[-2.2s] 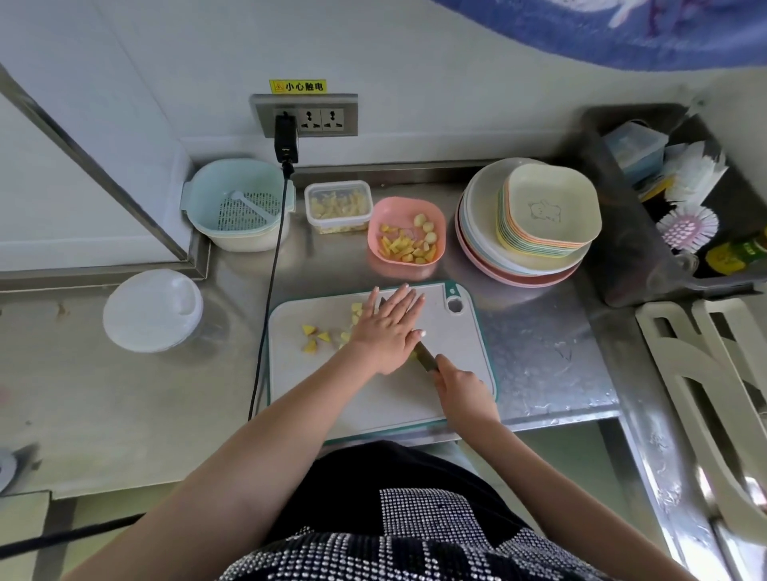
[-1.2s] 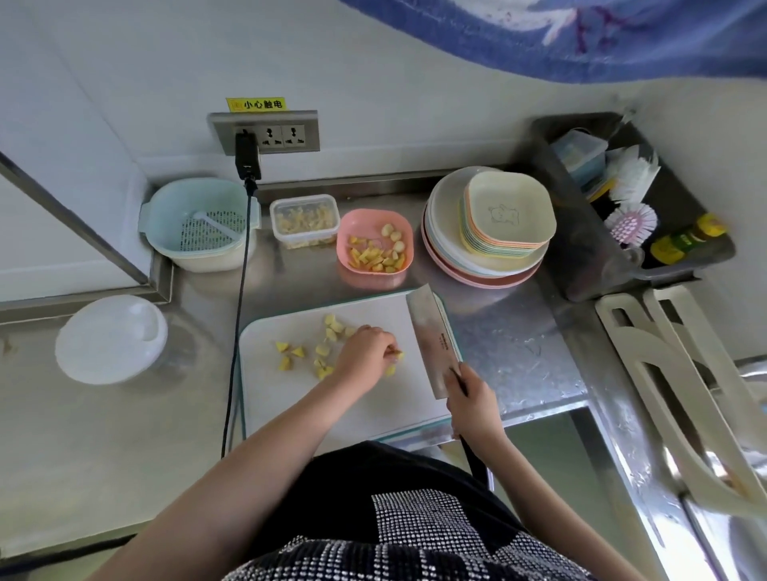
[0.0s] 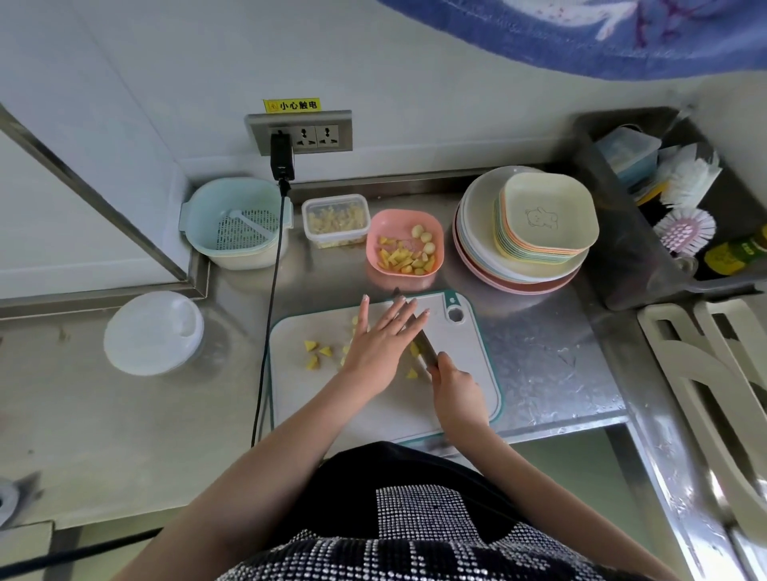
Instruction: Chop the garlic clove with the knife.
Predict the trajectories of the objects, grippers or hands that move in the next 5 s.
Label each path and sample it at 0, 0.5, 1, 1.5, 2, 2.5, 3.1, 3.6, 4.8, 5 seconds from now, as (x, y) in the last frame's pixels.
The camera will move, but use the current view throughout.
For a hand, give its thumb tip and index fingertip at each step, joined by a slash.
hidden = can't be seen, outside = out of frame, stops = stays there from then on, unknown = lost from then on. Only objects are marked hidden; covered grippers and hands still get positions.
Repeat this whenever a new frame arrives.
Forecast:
cleaver knife with black handle: (430, 357) (449, 350) (434, 370) (424, 369) (429, 366) (430, 362) (432, 361) (430, 364) (442, 364) (452, 366)
left hand: (387, 338)/(425, 303) (384, 342)/(386, 321) (390, 369)/(382, 368) (370, 342)/(366, 322) (363, 347)/(363, 328) (359, 346)/(360, 330) (361, 348)/(361, 335) (359, 349)/(361, 335) (423, 334)/(412, 340) (391, 339)/(387, 337)
right hand: (436, 365)/(440, 373) (456, 353)/(455, 363) (443, 379)/(452, 391) (433, 379)/(443, 391) (437, 375)/(444, 388) (439, 370)/(448, 381) (442, 371)/(451, 381) (441, 375)/(449, 383) (441, 360)/(442, 376) (450, 359)/(453, 376)

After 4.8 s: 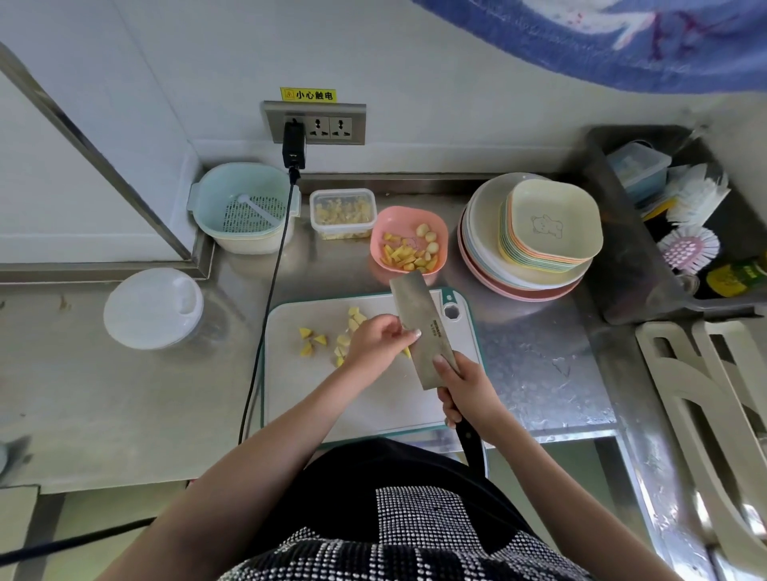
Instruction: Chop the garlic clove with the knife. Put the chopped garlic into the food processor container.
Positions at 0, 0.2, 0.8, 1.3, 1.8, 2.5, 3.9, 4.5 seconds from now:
cleaver knife with black handle: (436, 362) (446, 365) (467, 360) (462, 356) (454, 344) (463, 354) stops
white round food processor lid: (152, 308) (152, 308) (152, 308) (152, 308) (152, 308) (165, 288) (289, 292) (219, 317)
clear food processor container with blades: hidden hidden hidden hidden hidden (187, 326) (354, 323) (368, 353)
left hand: (420, 331)/(408, 337) (388, 334)/(384, 332) (361, 315)/(361, 321) (329, 338)/(318, 314) (274, 325)/(261, 296) (206, 304)/(159, 265) (290, 282)/(285, 254) (198, 313)/(211, 321)
right hand: (436, 358)/(436, 374) (444, 358)/(446, 376) (468, 357)/(469, 374) (469, 377)/(471, 356) (455, 347)/(466, 323) (288, 330)/(283, 309) (384, 301)/(343, 304) (391, 330)/(360, 336)

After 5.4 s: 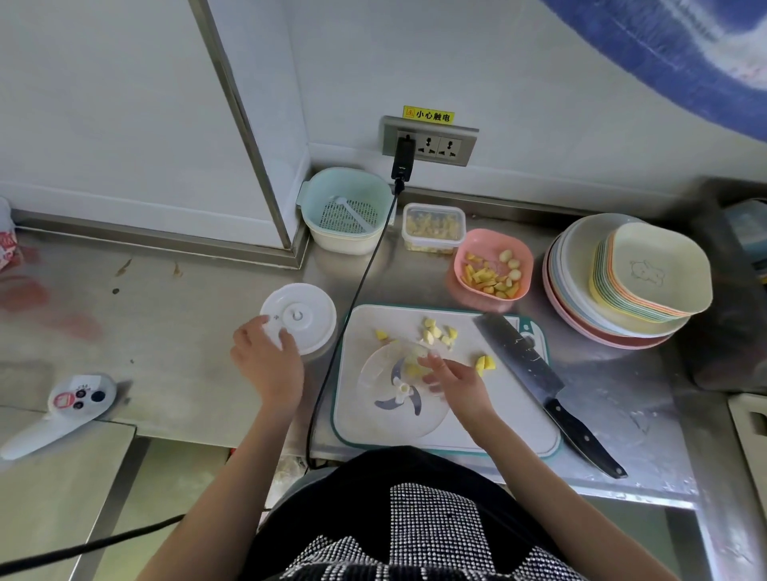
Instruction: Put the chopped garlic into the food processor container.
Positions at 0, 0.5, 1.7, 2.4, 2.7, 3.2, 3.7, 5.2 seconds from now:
cleaver knife with black handle: (542, 386) (542, 386) (501, 371) (485, 352) (478, 369) (482, 354) (411, 381) (492, 333)
clear food processor container with blades: (403, 389) (379, 395) (359, 385) stops
chopped garlic pieces: (484, 363) (484, 363) (484, 363) (445, 344) (439, 344) (449, 329) (408, 356) (420, 361)
left hand: (280, 334)/(269, 323) (347, 360)/(342, 368) (458, 404)/(433, 359) (448, 342)/(411, 336) (442, 340)/(418, 332) (448, 322)/(421, 305) (378, 355)/(348, 341) (418, 438)/(413, 413)
right hand: (432, 350)/(417, 363) (465, 356)/(467, 349) (509, 366)/(509, 382) (489, 340)/(495, 356) (478, 358)/(483, 376) (478, 341)/(491, 361) (409, 365)/(403, 383) (473, 336)/(466, 337)

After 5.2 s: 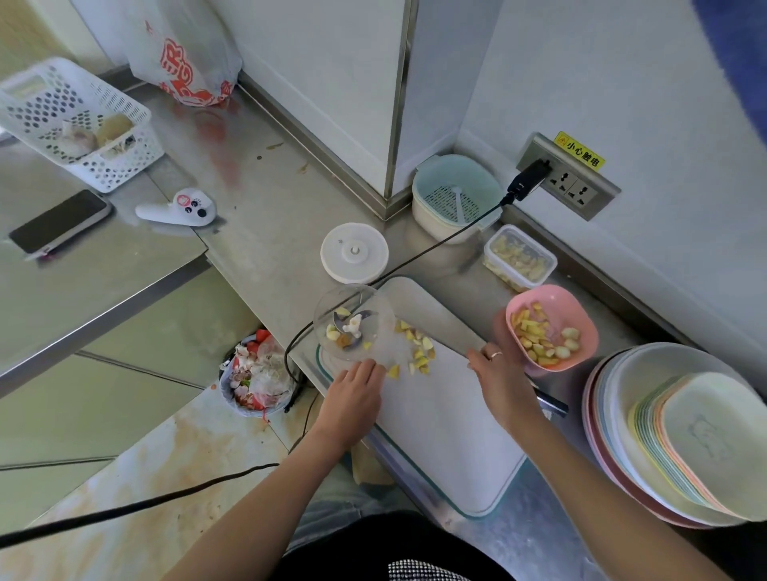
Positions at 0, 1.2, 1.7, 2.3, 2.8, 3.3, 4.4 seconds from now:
cleaver knife with black handle: (494, 373) (431, 407) (420, 359) (369, 347) (434, 350) (447, 381) (459, 368)
clear food processor container with blades: (354, 322) (354, 322) (354, 322) (354, 322) (354, 322) (354, 322) (379, 331)
chopped garlic pieces: (417, 350) (428, 366) (417, 311) (343, 313) (367, 298) stops
left hand: (371, 406)/(380, 383) (422, 372)/(421, 344) (408, 323)/(407, 298) (341, 333)/(348, 302) (355, 370)/(371, 359) (362, 371)/(374, 346) (366, 373)/(373, 362)
right hand: (480, 367)/(473, 364) (436, 404)/(428, 421) (422, 350)/(411, 360) (385, 343)/(379, 352) (452, 350)/(442, 363) (462, 376)/(464, 383) (422, 323)/(422, 317)

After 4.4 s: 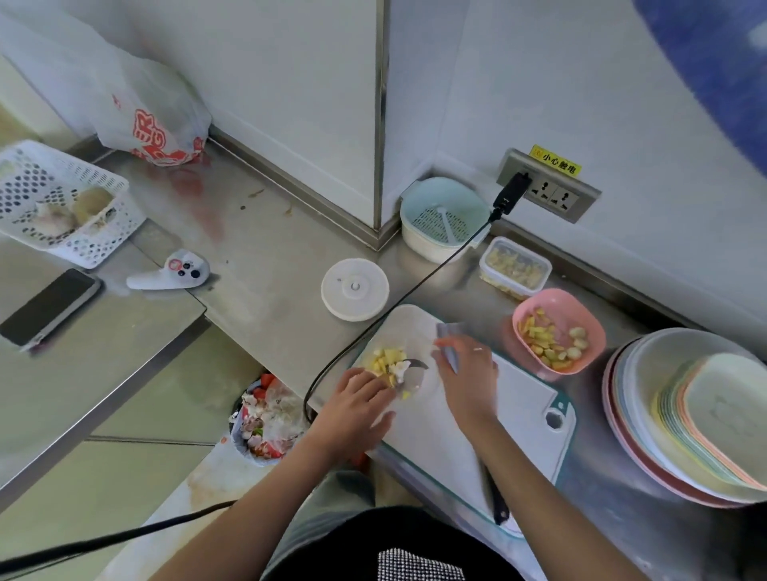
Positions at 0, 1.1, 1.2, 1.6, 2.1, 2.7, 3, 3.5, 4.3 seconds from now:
clear food processor container with blades: (397, 367) (404, 367) (402, 365) (403, 367) (400, 365) (400, 365) (383, 362) stops
handful of yellow garlic slices: hidden hidden hidden hidden hidden hidden (543, 327) (451, 416) (427, 416)
left hand: (390, 410)/(395, 398) (413, 385)/(409, 309) (410, 381)/(406, 308) (392, 365)/(388, 368) (370, 359)/(387, 356) (366, 349)/(362, 325) (356, 341)/(351, 320) (424, 421)/(425, 412) (424, 437)/(412, 410)
right hand: (437, 350)/(435, 344) (402, 369)/(402, 365) (395, 371)/(396, 372) (512, 357)/(507, 355) (537, 313)/(543, 309) (524, 319)/(526, 314) (535, 305)/(537, 301) (443, 404)/(447, 392) (455, 429)/(449, 409)

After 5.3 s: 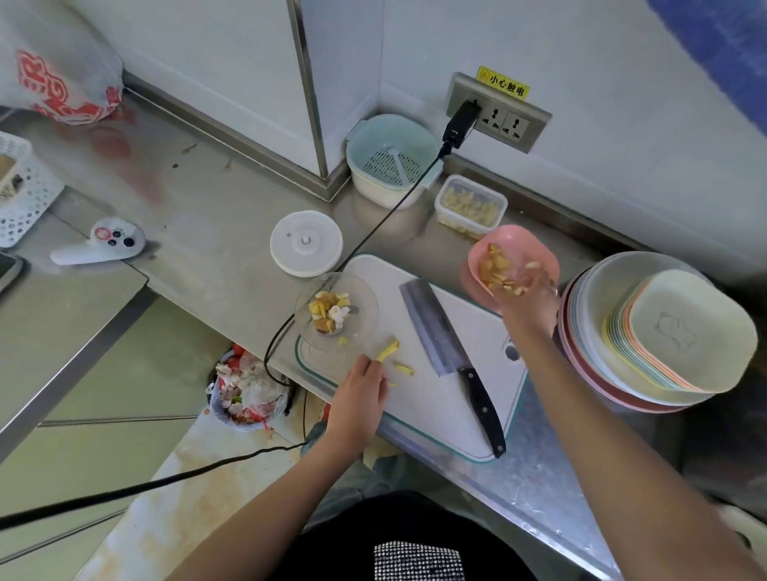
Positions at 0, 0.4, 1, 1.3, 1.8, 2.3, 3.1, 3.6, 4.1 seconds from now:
cleaver knife with black handle: (449, 356) (449, 356) (457, 367) (483, 373) (471, 376) (456, 373) (450, 378) (437, 383) (411, 378)
handful of yellow garlic slices: (391, 356) (398, 354) (391, 354) (416, 354) (432, 357) (435, 358) (435, 365) stops
left hand: (382, 378)/(379, 378) (399, 375)/(398, 370) (389, 375)/(379, 354) (406, 357)/(404, 351) (412, 364)/(413, 349) (420, 364)/(415, 360) (383, 388)/(385, 381) (382, 383)/(378, 390) (355, 413)/(371, 391)
right hand: (493, 282)/(526, 275) (469, 391)/(488, 387) (470, 391)/(489, 389) (493, 394)/(501, 396) (470, 396)/(484, 400) (457, 397)/(462, 392) (450, 399)/(457, 399) (438, 407)/(443, 403) (443, 419)/(439, 395)

